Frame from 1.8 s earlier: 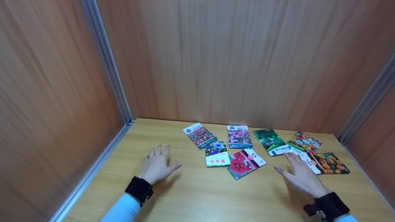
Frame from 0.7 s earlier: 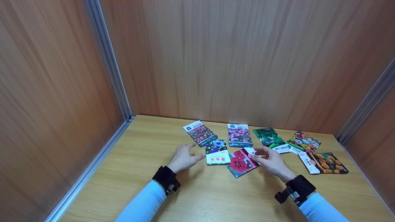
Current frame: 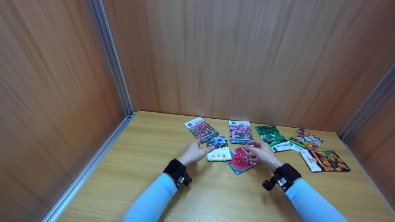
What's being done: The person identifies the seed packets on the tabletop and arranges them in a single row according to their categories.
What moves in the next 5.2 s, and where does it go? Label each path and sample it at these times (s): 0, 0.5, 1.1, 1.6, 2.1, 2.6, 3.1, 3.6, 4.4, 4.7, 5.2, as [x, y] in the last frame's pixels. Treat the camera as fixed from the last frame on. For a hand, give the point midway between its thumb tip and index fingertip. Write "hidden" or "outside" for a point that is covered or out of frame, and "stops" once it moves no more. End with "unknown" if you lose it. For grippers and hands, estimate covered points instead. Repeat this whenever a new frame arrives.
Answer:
blue cornflower seed packet: [218, 149] [219, 149] [217, 149] [220, 151] [216, 150] [209, 153] [199, 154] [182, 158] [167, 161] [165, 164] [157, 166]
left hand: [204, 143] [206, 143] [205, 143] [205, 146] [206, 146] [199, 147] [190, 150] [174, 155] [155, 159] [152, 163] [144, 165]
right hand: [243, 145] [233, 145] [229, 143] [225, 148] [222, 149] [214, 154] [205, 156] [189, 161] [172, 167] [168, 170] [169, 173]

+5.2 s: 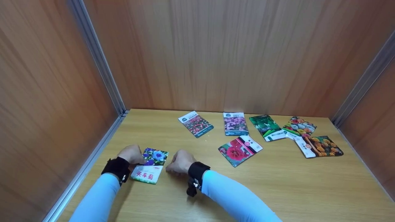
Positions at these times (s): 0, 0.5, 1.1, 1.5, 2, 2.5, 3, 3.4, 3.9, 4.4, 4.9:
small red and pink flowers seed packet: [196, 124] [196, 124] [196, 124] [196, 124] [196, 124] [196, 124] [195, 123] [198, 123] [200, 122] [205, 129] [199, 142]
left hand: [140, 163] [137, 163] [162, 144] [180, 132] [186, 126] [185, 121] [189, 118] [190, 119] [194, 128] [196, 133] [187, 144]
right hand: [166, 170] [173, 164] [188, 147] [207, 132] [217, 116] [208, 121] [201, 128] [203, 126] [205, 128] [209, 128] [205, 143]

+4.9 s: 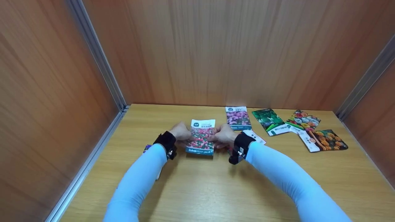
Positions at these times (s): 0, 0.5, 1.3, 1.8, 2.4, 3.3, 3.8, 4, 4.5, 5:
small red and pink flowers seed packet: [201, 137] [196, 149] [184, 169] [183, 171] [183, 174] [180, 182] stops
large red hollyhock seed packet: [250, 138] [250, 138] [250, 138] [250, 138] [250, 138] [250, 138] [247, 153] [247, 153] [243, 153] [242, 155]
left hand: [190, 139] [180, 149] [170, 166] [168, 168] [169, 165] [217, 143] [231, 146] [230, 148] [230, 150] [224, 141]
right hand: [208, 139] [201, 148] [190, 166] [187, 166] [188, 165] [221, 138] [244, 133] [245, 134] [240, 135] [233, 140]

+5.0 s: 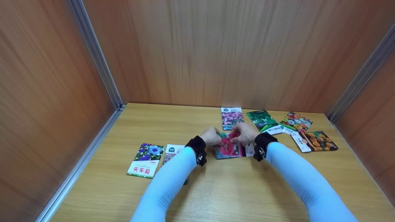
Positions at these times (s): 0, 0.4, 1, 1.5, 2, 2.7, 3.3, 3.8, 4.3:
large red hollyhock seed packet: [234, 147] [233, 130] [221, 139] [212, 156] [208, 162] [207, 166] stops
left hand: [219, 141] [222, 130] [210, 141] [199, 157] [195, 163] [192, 167] [191, 166] [192, 166] [201, 151]
right hand: [228, 139] [231, 124] [226, 135] [218, 152] [216, 159] [215, 165] [215, 164] [215, 161] [222, 143]

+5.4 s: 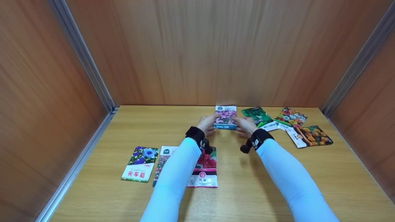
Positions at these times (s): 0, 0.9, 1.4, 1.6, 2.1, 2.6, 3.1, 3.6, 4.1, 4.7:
lilac-pink flowers seed packet: [226, 117] [221, 120] [226, 126] [228, 129] [232, 137] [234, 153] [236, 164] [235, 166] stops
left hand: [211, 118] [213, 122] [219, 130] [220, 133] [221, 138] [221, 154] [221, 163] [219, 164] [219, 164] [221, 151]
right hand: [236, 118] [227, 123] [229, 123] [231, 127] [234, 134] [238, 151] [241, 161] [239, 164] [239, 162] [245, 137]

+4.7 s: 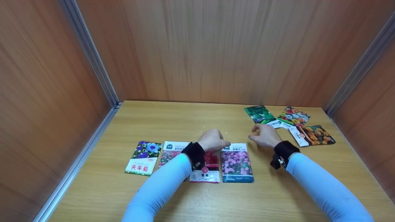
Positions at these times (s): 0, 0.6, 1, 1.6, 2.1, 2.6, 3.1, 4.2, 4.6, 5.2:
green vegetable seed packet: [262, 117] [258, 122] [257, 128] [259, 131] [259, 127] [257, 134] [265, 147] [271, 163] stops
left hand: [224, 148] [235, 141] [234, 140] [234, 137] [237, 134] [244, 140] [249, 149] [252, 166] stops
right hand: [248, 135] [246, 142] [258, 127] [263, 133] [259, 127] [254, 135] [267, 146] [272, 164] [272, 158] [270, 156]

